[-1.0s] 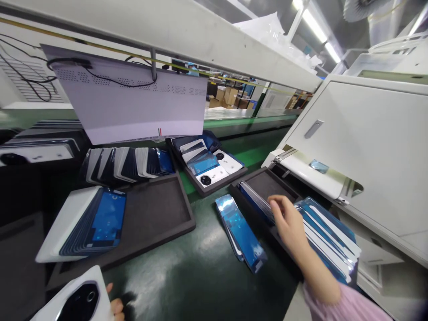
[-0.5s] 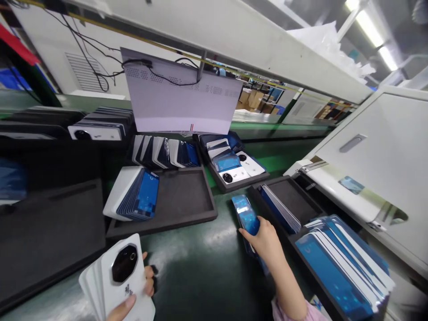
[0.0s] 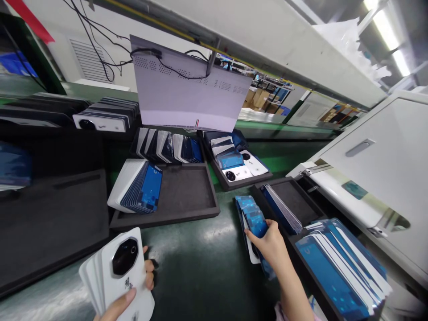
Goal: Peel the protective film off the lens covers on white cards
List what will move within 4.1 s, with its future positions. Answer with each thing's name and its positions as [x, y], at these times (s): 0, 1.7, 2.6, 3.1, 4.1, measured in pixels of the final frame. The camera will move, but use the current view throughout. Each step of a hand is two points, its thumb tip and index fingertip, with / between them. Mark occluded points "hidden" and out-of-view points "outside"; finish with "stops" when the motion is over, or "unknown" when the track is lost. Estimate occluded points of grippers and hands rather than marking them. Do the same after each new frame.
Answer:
stack of white phone back covers with blue film: [122, 281] [125, 309] [137, 310] [145, 305] [150, 319]
white phone back cover with blue film: [254, 225] [263, 231] [266, 262] outside outside
white phone back cover with blue film: hidden [246, 226] [246, 226] [246, 226] [266, 217]
left hand: [138, 266]/[144, 250] [112, 289]/[149, 263] [133, 298]/[160, 269] [146, 310]/[183, 320] outside/[173, 307]
right hand: [254, 222]/[259, 218] [270, 240]/[278, 243] [283, 249]/[283, 237] [151, 314]/[161, 297] [262, 218]/[268, 215]

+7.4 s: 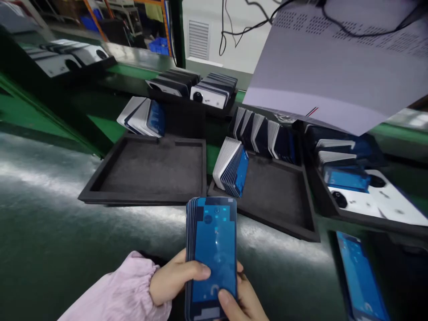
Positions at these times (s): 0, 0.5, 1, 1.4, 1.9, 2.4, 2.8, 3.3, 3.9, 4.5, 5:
stack of white phone back covers with blue film: [213, 259] [217, 253] [209, 247] [210, 246] [209, 246] [211, 248] [216, 253] [217, 258] [216, 256] [210, 252] [212, 252]
small bunch of blue-filmed phone covers: hidden hidden hidden hidden [311, 241] [303, 241] [310, 245] [307, 248] [289, 259] [290, 237] [307, 242]
left hand: [213, 273]/[235, 263] [208, 275]/[237, 252] [206, 239]/[222, 242] [211, 249]/[212, 238] [209, 248]/[225, 237] [209, 252]/[213, 237] [213, 265]/[215, 245] [214, 270]/[216, 249] [217, 266]/[216, 253] [206, 253]/[211, 240] [213, 259]/[213, 241]

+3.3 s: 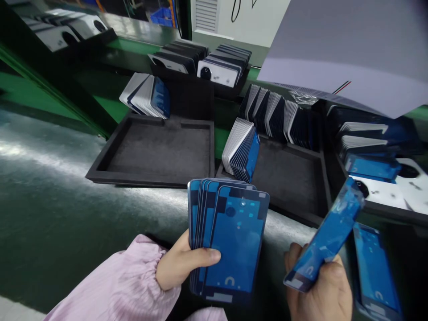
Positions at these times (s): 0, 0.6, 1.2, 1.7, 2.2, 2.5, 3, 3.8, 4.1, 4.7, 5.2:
stack of white phone back covers with blue film: [227, 241] [226, 239] [218, 234] [222, 235] [224, 238] [219, 231] [213, 231] [219, 234] [219, 234] [219, 234] [228, 241]
small bunch of blue-filmed phone covers: [326, 236] [304, 245] [306, 224] [325, 230] [348, 247] [333, 243] [250, 237] [325, 238] [318, 236] [268, 245] [265, 249]
left hand: [224, 253]/[225, 232] [227, 249]/[226, 236] [215, 235]/[220, 222] [223, 242]/[222, 224] [224, 243]/[223, 227] [219, 228]/[217, 223] [217, 232]/[221, 222] [216, 236]/[218, 216] [217, 237]/[218, 220] [220, 236]/[220, 216] [230, 247]/[229, 233]
right hand: [328, 255]/[314, 261] [299, 265]/[285, 262] [304, 240]/[301, 234] [320, 244]/[317, 232] [326, 249]/[322, 253] [321, 246]/[317, 255] [256, 246]/[253, 235] [321, 249]/[311, 241] [314, 246]/[309, 232] [270, 244]/[264, 226] [241, 255]/[243, 238]

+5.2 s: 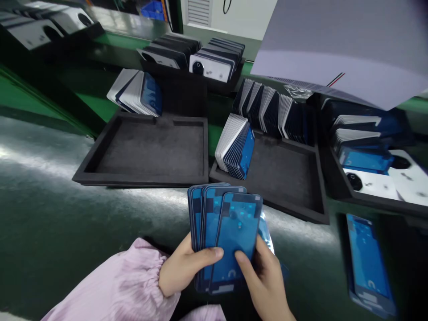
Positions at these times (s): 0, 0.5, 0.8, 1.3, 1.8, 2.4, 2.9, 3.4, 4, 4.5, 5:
stack of white phone back covers with blue film: [222, 239] [216, 235] [217, 236] [215, 238] [214, 236] [206, 235] [211, 236] [212, 238] [214, 242] [214, 242] [204, 236]
fanned bunch of blue-filmed phone covers: hidden [321, 236] [321, 247] [294, 232] [324, 248] [243, 244] [346, 258] [295, 255] [318, 252] [329, 264] [246, 247]
left hand: [224, 246]/[223, 231] [215, 238]/[217, 225] [218, 239]/[218, 226] [212, 235]/[216, 224] [214, 231]/[214, 218] [213, 229]/[215, 223] [211, 227]/[209, 210] [215, 233]/[214, 221] [210, 235]/[211, 216] [212, 239]/[211, 221] [213, 238]/[217, 229]
right hand: [235, 253]/[237, 235] [314, 239]/[302, 252] [307, 242]/[294, 251] [295, 235]/[293, 225] [318, 244]/[310, 260] [247, 246]/[247, 229] [326, 245]/[331, 260] [295, 250]/[279, 238] [303, 240]/[299, 232] [317, 245]/[308, 265] [250, 253]/[250, 237]

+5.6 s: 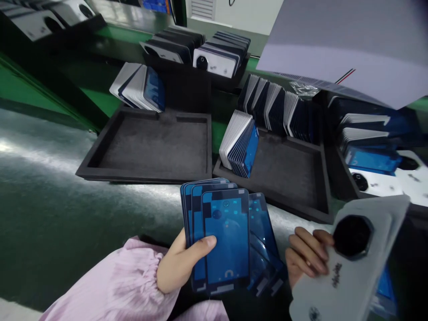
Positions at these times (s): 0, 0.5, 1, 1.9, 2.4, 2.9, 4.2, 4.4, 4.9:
stack of white phone back covers with blue film: [218, 236] [210, 234] [219, 240] [218, 239] [211, 237] [210, 224] [213, 237] [226, 226] [185, 231]
small bunch of blue-filmed phone covers: [265, 248] [265, 248] [265, 248] [265, 248] [265, 248] [265, 248] [265, 248] [257, 245] [244, 241]
fanned bunch of blue-filmed phone covers: [348, 263] [258, 243] [349, 264] [303, 248] [284, 241] [257, 244] [313, 245] [256, 245] hidden
left hand: [220, 231]/[216, 220] [223, 239]/[219, 226] [214, 231]/[215, 215] [218, 227]/[215, 218] [209, 222]/[224, 216] [216, 230]/[213, 225] [216, 220]/[233, 222] [223, 251]/[236, 236] [190, 228]/[206, 189]
right hand: [331, 235]/[324, 250] [263, 248]/[260, 233] [336, 235]/[329, 225] unknown

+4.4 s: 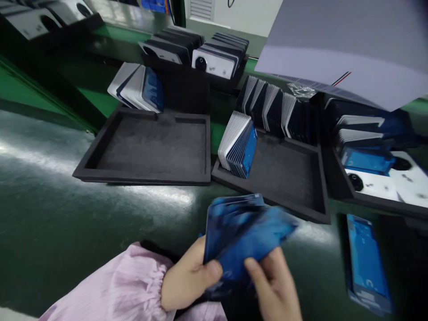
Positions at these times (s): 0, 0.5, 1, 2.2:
stack of white phone back covers with blue film: [224, 227] [184, 232] [186, 234] [248, 302]
small bunch of blue-filmed phone covers: [254, 246] [242, 241] [266, 237] hidden
left hand: [222, 252]/[235, 237] [188, 230]/[205, 190] [181, 241]/[208, 219] unknown
right hand: [251, 255]/[253, 234] [239, 244]/[272, 218] [271, 249]/[270, 241] [213, 298]/[245, 275]

